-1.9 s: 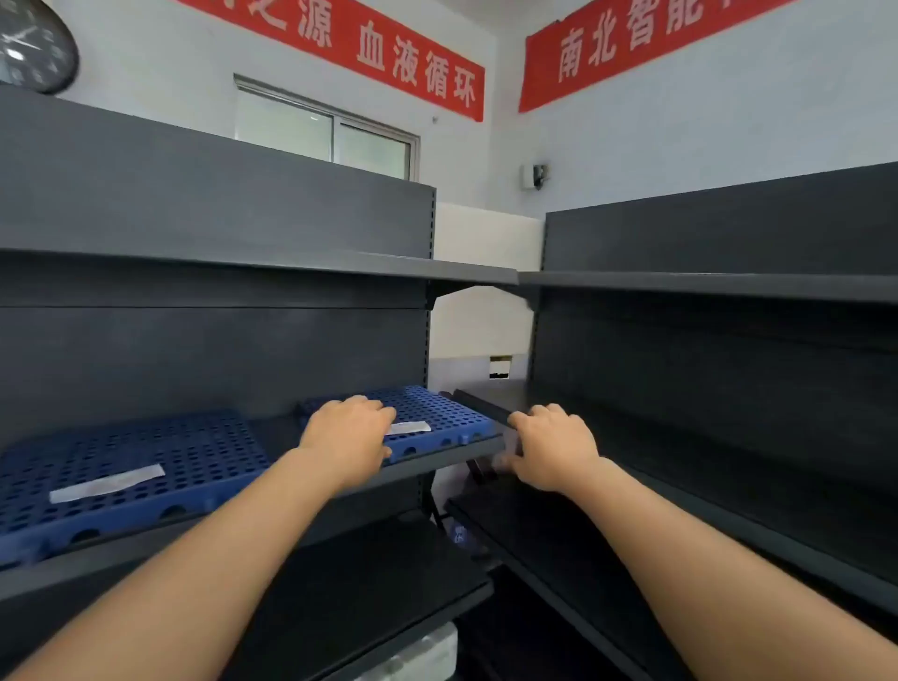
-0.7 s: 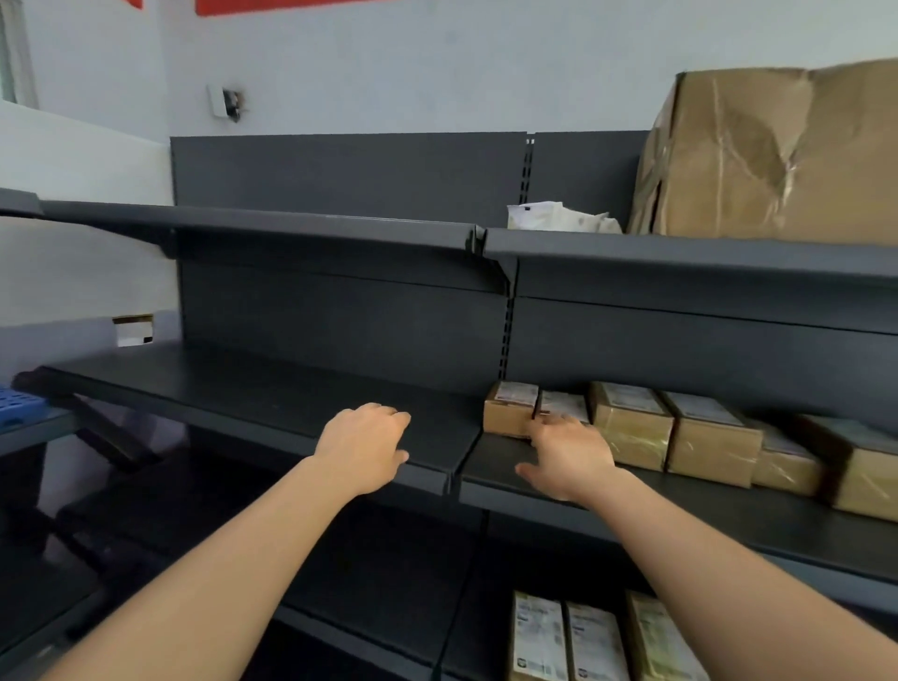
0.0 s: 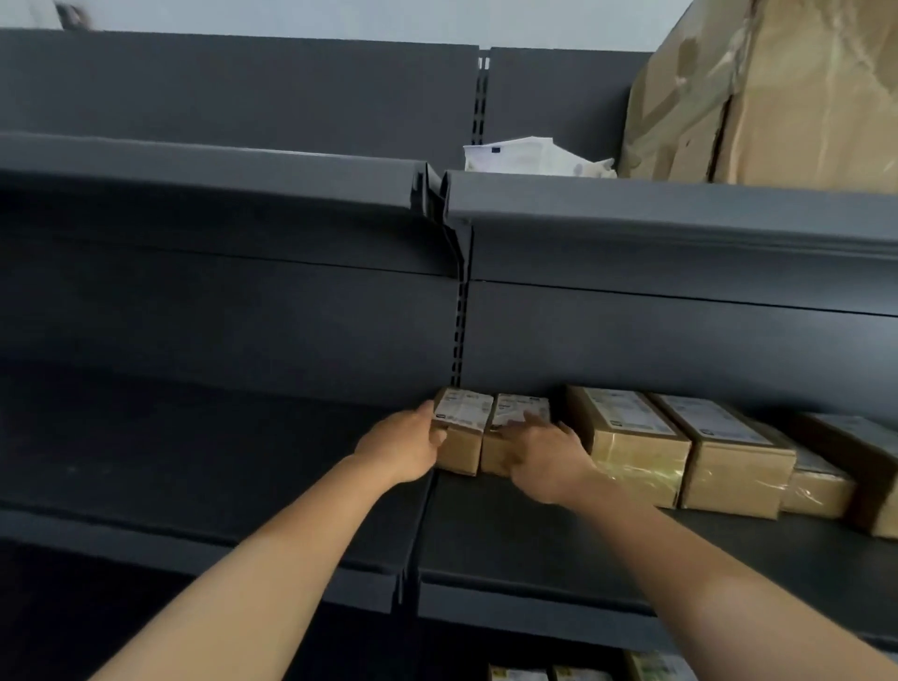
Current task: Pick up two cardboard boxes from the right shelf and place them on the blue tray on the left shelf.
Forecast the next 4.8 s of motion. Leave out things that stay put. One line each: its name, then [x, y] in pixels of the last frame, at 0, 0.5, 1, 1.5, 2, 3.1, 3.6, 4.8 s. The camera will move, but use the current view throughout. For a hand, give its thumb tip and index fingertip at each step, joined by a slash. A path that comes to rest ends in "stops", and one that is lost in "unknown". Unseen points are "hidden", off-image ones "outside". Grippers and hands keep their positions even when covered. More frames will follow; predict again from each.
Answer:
small labeled cardboard box: [460, 428] [439, 423] [361, 410] outside hidden hidden hidden hidden
small labeled cardboard box: [514, 425] [502, 429] [439, 395] [172, 530] hidden hidden hidden hidden
left hand: [445, 428]/[439, 404] [442, 412]/[425, 408] [361, 447]/[339, 392] outside unknown
right hand: [508, 457]/[500, 425] [499, 419]/[518, 419] [440, 432]/[474, 389] [170, 631]/[235, 503] unknown

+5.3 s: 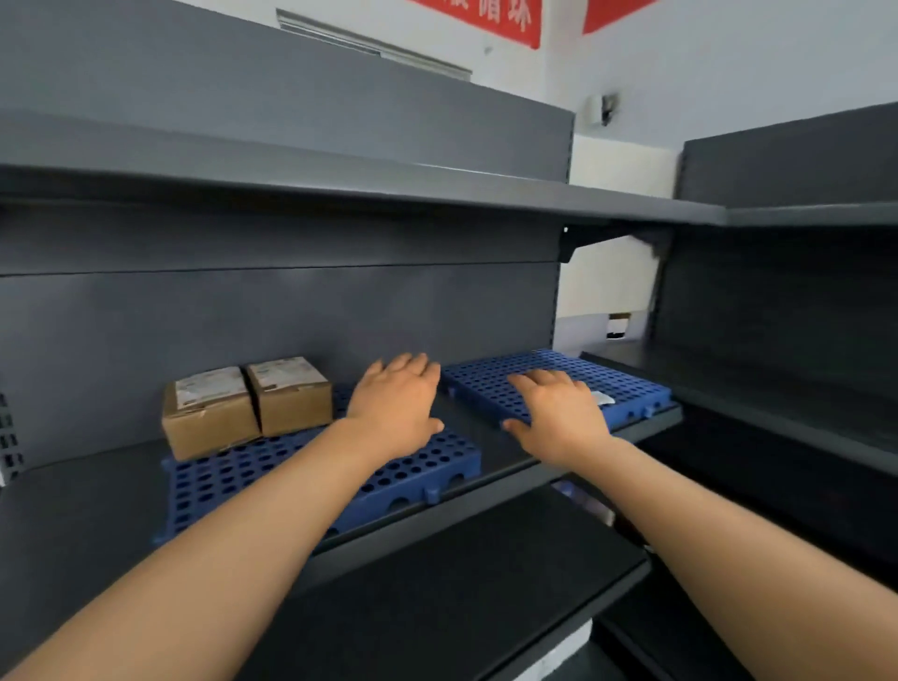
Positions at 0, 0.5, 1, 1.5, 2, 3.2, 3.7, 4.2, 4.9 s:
left hand: [445, 416]/[438, 351] [719, 494]/[704, 428] outside outside unknown
right hand: [501, 417]/[510, 371] [864, 515]/[868, 449] outside unknown

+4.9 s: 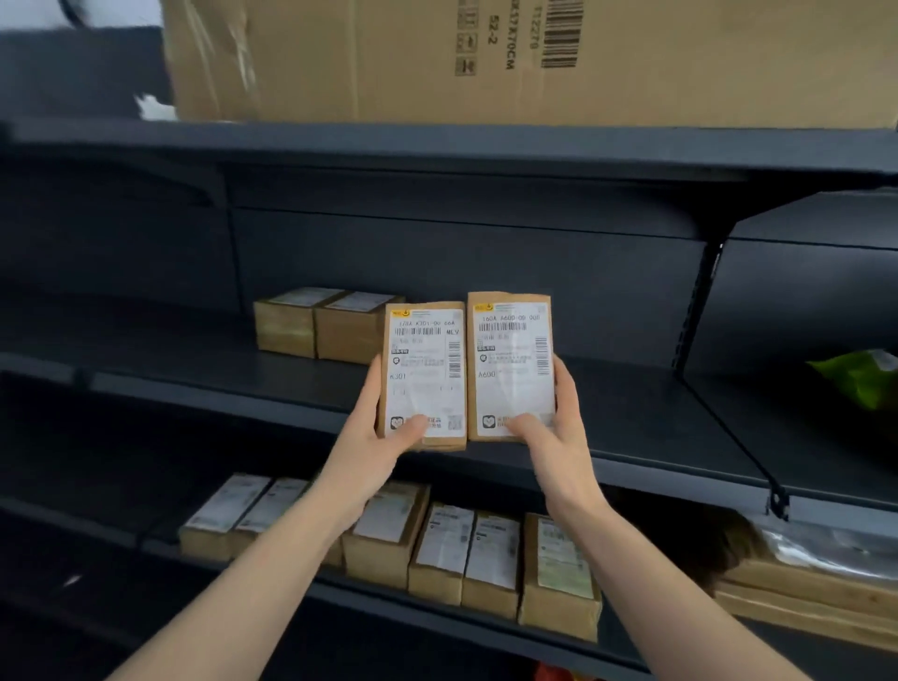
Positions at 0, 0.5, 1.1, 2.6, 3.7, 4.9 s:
small labeled cardboard box: [424, 374] [99, 403] outside hidden hidden hidden
small labeled cardboard box: [509, 365] [207, 360] outside outside outside outside
left hand: [425, 420]/[393, 346] [110, 480]/[51, 373] outside unknown
right hand: [501, 419]/[534, 349] [217, 426]/[228, 341] outside outside outside outside

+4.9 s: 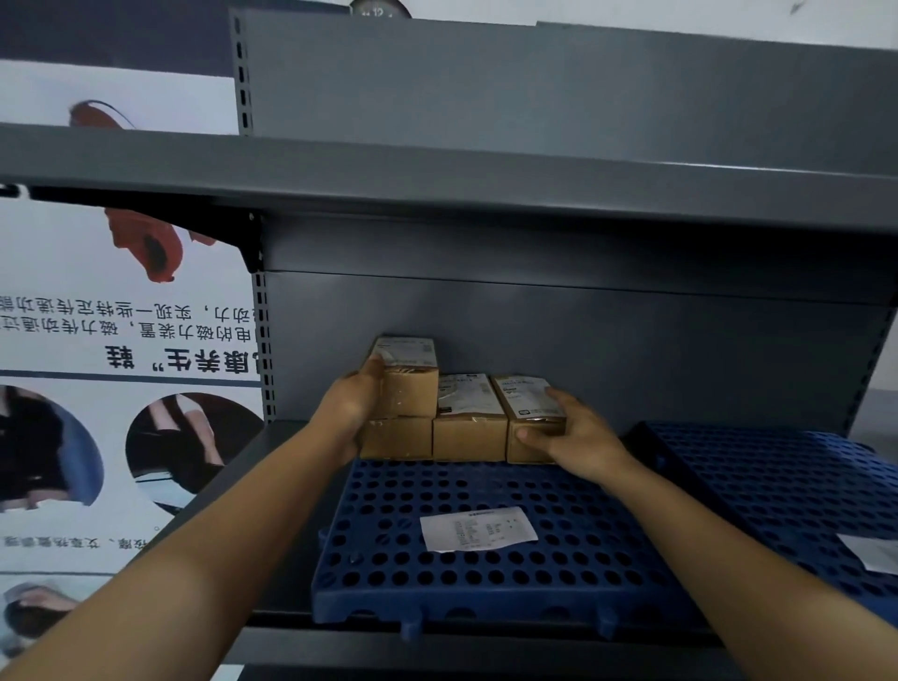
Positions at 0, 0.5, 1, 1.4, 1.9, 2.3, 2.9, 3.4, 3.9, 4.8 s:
left hand: [381, 346]/[390, 380] [381, 337]/[381, 381] [380, 345]/[383, 381] [446, 331]/[410, 310] [680, 495]/[660, 414] outside unknown
right hand: [513, 427]/[543, 381] [515, 426]/[540, 387] [512, 428]/[540, 386] [556, 445]/[594, 388] [804, 576]/[843, 482] outside unknown

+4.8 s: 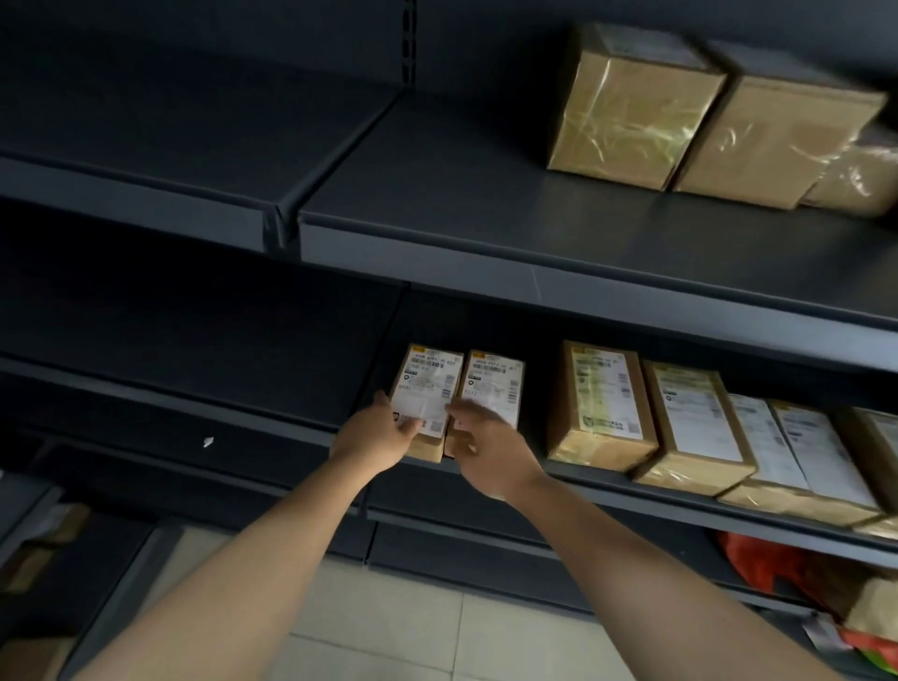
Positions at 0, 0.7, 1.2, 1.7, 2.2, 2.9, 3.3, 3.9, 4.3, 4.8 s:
small labeled cardboard box: [425, 397] [360, 393] outside hidden hidden hidden hidden hidden hidden hidden
small labeled cardboard box: [490, 396] [432, 389] [86, 459] hidden hidden hidden hidden hidden hidden hidden
left hand: [420, 413]/[386, 395] [363, 431]/[340, 383] outside unknown
right hand: [457, 435]/[449, 400] [428, 418]/[456, 374] [76, 526]/[146, 404] unknown

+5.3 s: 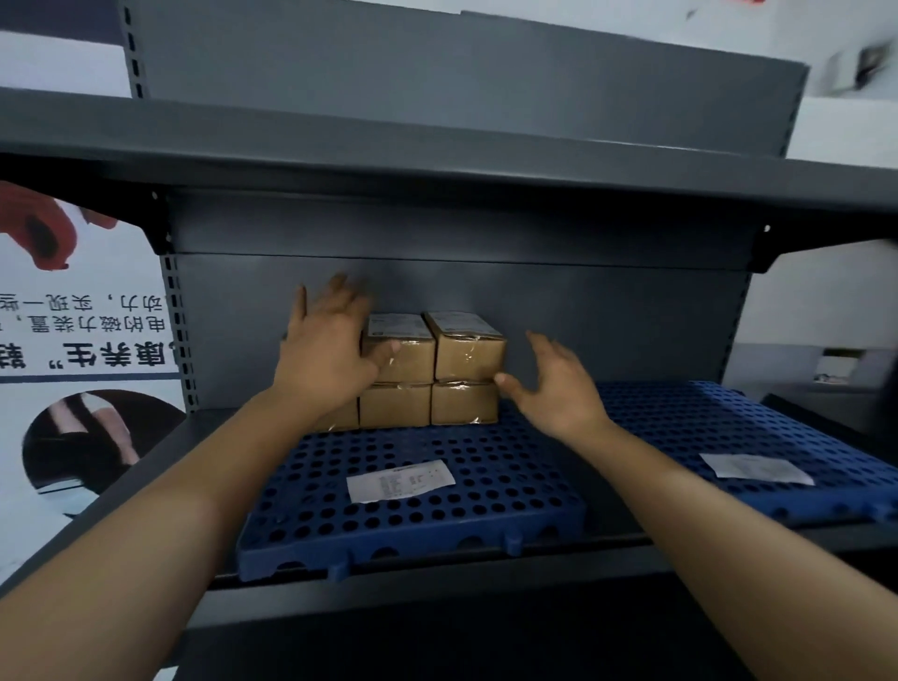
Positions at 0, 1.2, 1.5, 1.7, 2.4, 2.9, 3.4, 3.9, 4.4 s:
left hand: [396, 339]/[373, 291] outside unknown

